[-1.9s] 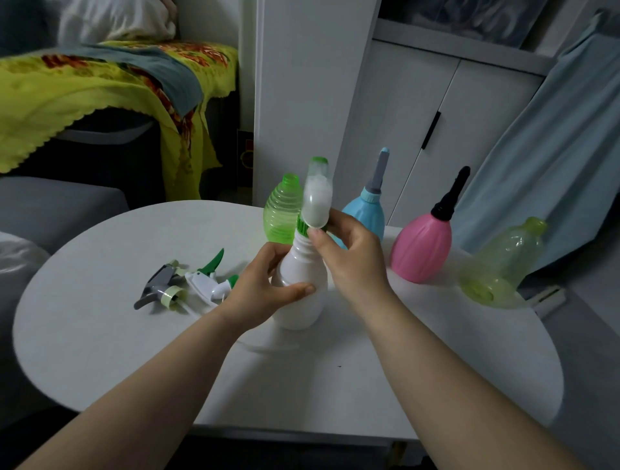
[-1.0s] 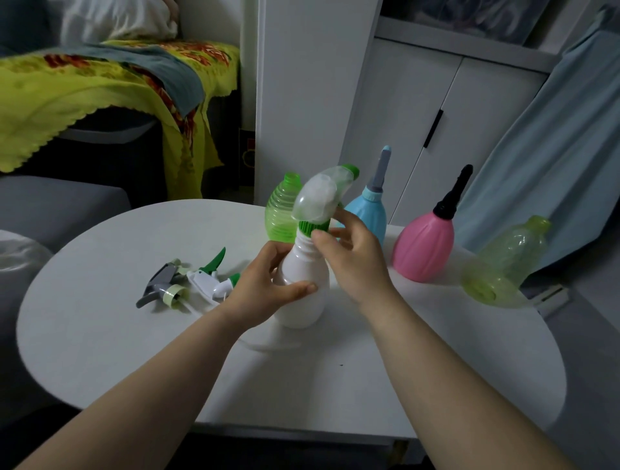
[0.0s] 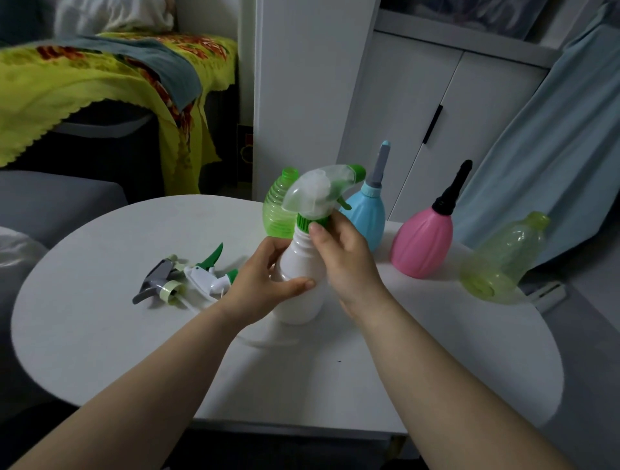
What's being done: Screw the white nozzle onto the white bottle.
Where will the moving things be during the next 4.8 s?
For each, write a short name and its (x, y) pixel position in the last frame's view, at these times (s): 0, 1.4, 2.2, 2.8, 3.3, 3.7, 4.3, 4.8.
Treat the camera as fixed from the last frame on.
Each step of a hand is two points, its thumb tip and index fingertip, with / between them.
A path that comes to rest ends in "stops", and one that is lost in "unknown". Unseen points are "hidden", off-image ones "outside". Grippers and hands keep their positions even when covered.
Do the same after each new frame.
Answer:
white plastic bottle: (300, 278) (302, 277) (300, 280) (301, 282) (307, 268) (260, 215) (229, 199) (228, 204)
translucent white spray nozzle with green tip: (321, 192) (323, 200) (312, 199) (314, 199) (317, 183) (263, 108) (230, 120) (230, 126)
left hand: (312, 280)/(299, 248) (314, 281)/(299, 249) (311, 282)/(303, 241) (310, 282)/(310, 239) (276, 282)/(270, 242) (180, 293)/(176, 269) (169, 279)/(155, 247) (167, 280)/(151, 250)
right hand: (305, 226)/(297, 209) (308, 229)/(306, 210) (294, 227)/(302, 218) (303, 238)/(305, 222) (310, 226)/(307, 201) (244, 146)/(258, 132) (207, 142)/(239, 138) (208, 163)/(240, 151)

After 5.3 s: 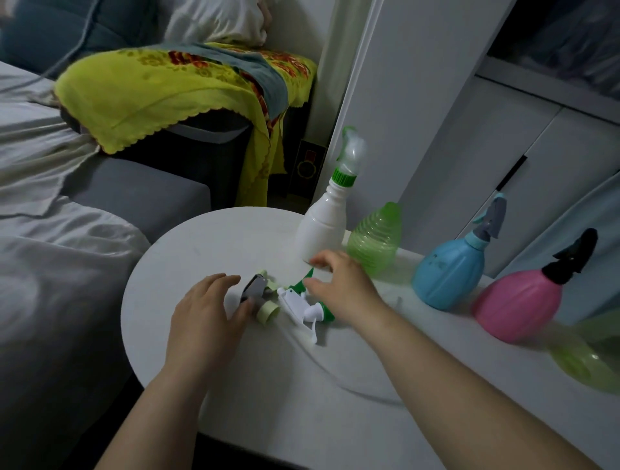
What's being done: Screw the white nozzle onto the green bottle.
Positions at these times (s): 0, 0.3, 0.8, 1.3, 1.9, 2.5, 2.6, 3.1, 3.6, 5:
green ribbed bottle: (375, 240) (375, 240) (375, 240) (375, 240) (376, 245) (385, 304) (387, 314) (386, 318) stops
white spray nozzle with green trigger: (299, 305) (294, 300) (317, 307) (458, 247) (502, 253) outside outside (519, 202) (431, 254) (435, 250)
left hand: (248, 294)/(236, 269) (246, 302)/(233, 279) (250, 304)/(241, 282) (372, 288)/(372, 271) (404, 233)/(372, 190) (408, 315)/(399, 260) (402, 332)/(399, 267) (399, 342)/(384, 287) stops
right hand: (303, 274)/(308, 256) (289, 305)/(295, 279) (330, 313)/(323, 306) (424, 268)/(440, 253) (466, 278)/(484, 261) (601, 238)/(595, 228) (609, 232)/(607, 220) (474, 222)/(496, 211) (409, 284)/(417, 263) (413, 282)/(420, 261)

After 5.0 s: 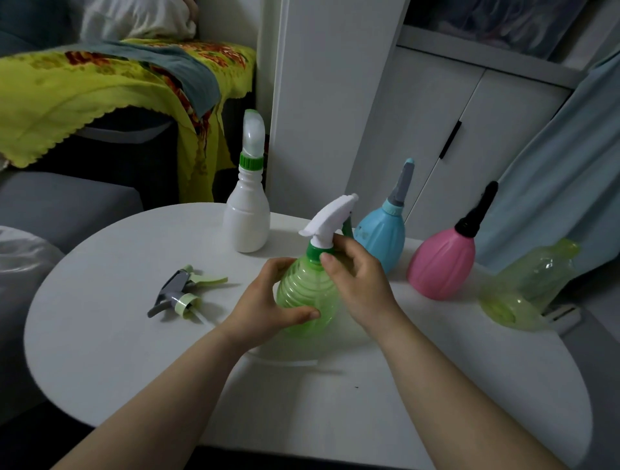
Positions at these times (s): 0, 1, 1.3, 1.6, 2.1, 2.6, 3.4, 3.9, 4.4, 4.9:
green ribbed bottle: (308, 295) (313, 296) (313, 297) (315, 296) (318, 298) (321, 300) (321, 295) stops
white spray nozzle with green trigger: (329, 220) (330, 221) (333, 222) (331, 223) (343, 232) (346, 233) (351, 230) (349, 228) (347, 229) (345, 231)
left hand: (316, 312)/(298, 261) (325, 314)/(309, 248) (325, 315)/(311, 250) (330, 313)/(309, 252) (311, 306)/(314, 245) (318, 307)/(321, 250) (335, 312)/(311, 260) (328, 311)/(314, 262) (326, 310)/(315, 262) (323, 311)/(316, 262)
right hand: (314, 253)/(315, 232) (306, 257)/(306, 237) (319, 256)/(321, 236) (317, 257)/(319, 239) (318, 265)/(324, 246) (323, 265)/(326, 244) (321, 255)/(333, 243) (318, 253)/(329, 242) (320, 256)/(324, 238) (316, 256)/(320, 236)

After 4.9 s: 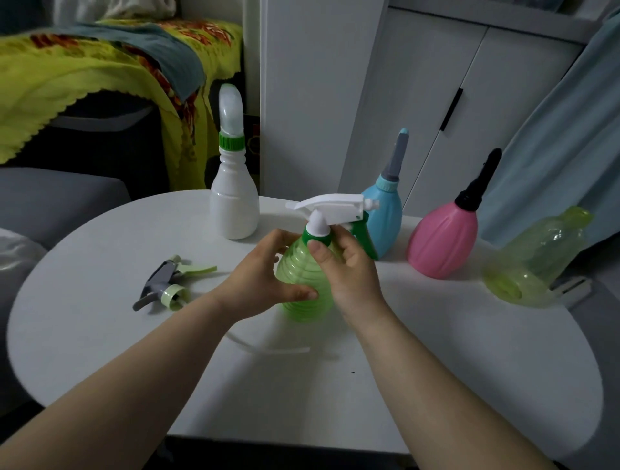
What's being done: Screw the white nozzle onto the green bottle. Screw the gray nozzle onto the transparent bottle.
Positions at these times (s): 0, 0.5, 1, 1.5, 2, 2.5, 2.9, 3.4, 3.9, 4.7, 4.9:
green ribbed bottle: (306, 278) (309, 282) (311, 282) (311, 282) (319, 265) (302, 221) (301, 221) (304, 217) stops
white spray nozzle with green trigger: (330, 209) (335, 214) (336, 218) (333, 216) (320, 194) (313, 149) stops
gray spray nozzle: (162, 283) (162, 283) (162, 283) (162, 283) (162, 283) (162, 283) (162, 283) (162, 283) (192, 295) outside outside
left hand: (314, 296)/(304, 245) (307, 295)/(313, 241) (305, 294)/(313, 228) (305, 292)/(315, 235) (218, 286)/(218, 250) (168, 296)/(155, 267) (175, 294)/(166, 264) (168, 289)/(166, 266) (160, 296)/(173, 279) (504, 272)/(512, 256) (572, 253)/(564, 214)
right hand: (302, 239)/(306, 217) (311, 252)/(315, 222) (306, 250)/(311, 234) (315, 253)/(307, 224) (305, 227)/(320, 203) (294, 166)/(322, 166) (280, 191)/(310, 170) (278, 230)/(307, 200) (200, 311)/(212, 286) outside outside

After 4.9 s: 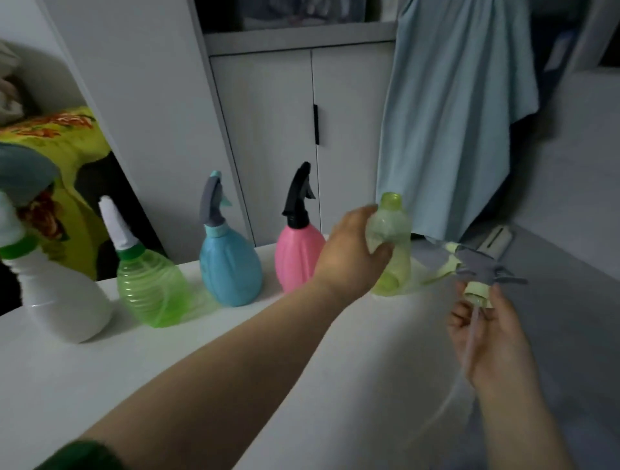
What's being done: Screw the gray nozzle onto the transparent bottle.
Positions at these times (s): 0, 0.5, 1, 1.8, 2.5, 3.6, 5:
gray spray nozzle: (478, 268) (506, 270) (509, 285) (389, 162) (188, 190) (175, 287) (204, 282)
transparent yellow-green bottle: (389, 244) (394, 253) (298, 344) (265, 363) (269, 363) (273, 361) (282, 354)
left hand: (389, 239)/(375, 203) (424, 242)/(388, 207) (322, 344)/(292, 291) (256, 383)/(222, 332) (257, 387)/(222, 332) (251, 385)/(227, 316) (273, 378)/(248, 311)
right hand: (487, 282)/(467, 278) (509, 284)/(494, 284) (511, 290)/(499, 288) (403, 148)/(389, 157) (226, 231)/(231, 206) (206, 332)/(211, 297) (220, 317)/(224, 300)

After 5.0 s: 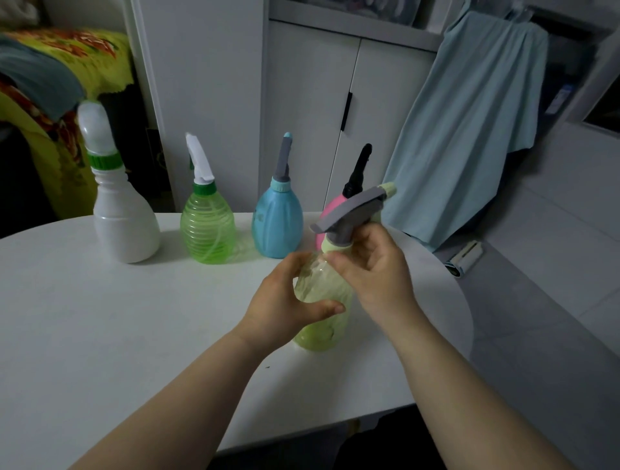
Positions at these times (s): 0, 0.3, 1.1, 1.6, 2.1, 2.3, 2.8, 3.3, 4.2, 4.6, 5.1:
gray spray nozzle: (352, 215) (364, 212) (349, 211) (348, 208) (346, 208) (351, 208) (347, 206) (345, 205) (347, 206) (348, 207) (353, 208)
left hand: (343, 308)/(322, 256) (344, 308)/(323, 258) (349, 302)/(320, 253) (343, 296)/(314, 249) (331, 297)/(319, 247) (331, 296)/(317, 244) (331, 296)/(317, 247) (330, 298)/(318, 248) (333, 299)/(318, 250) stops
right hand: (318, 252)/(335, 237) (320, 245)/(338, 227) (316, 249)/(323, 232) (312, 243)/(323, 234) (324, 239)/(320, 229) (312, 239)/(339, 229) (323, 240)/(336, 221) (332, 234)/(327, 218) (329, 237)/(324, 220) (327, 235)/(325, 214) (324, 239)/(324, 228)

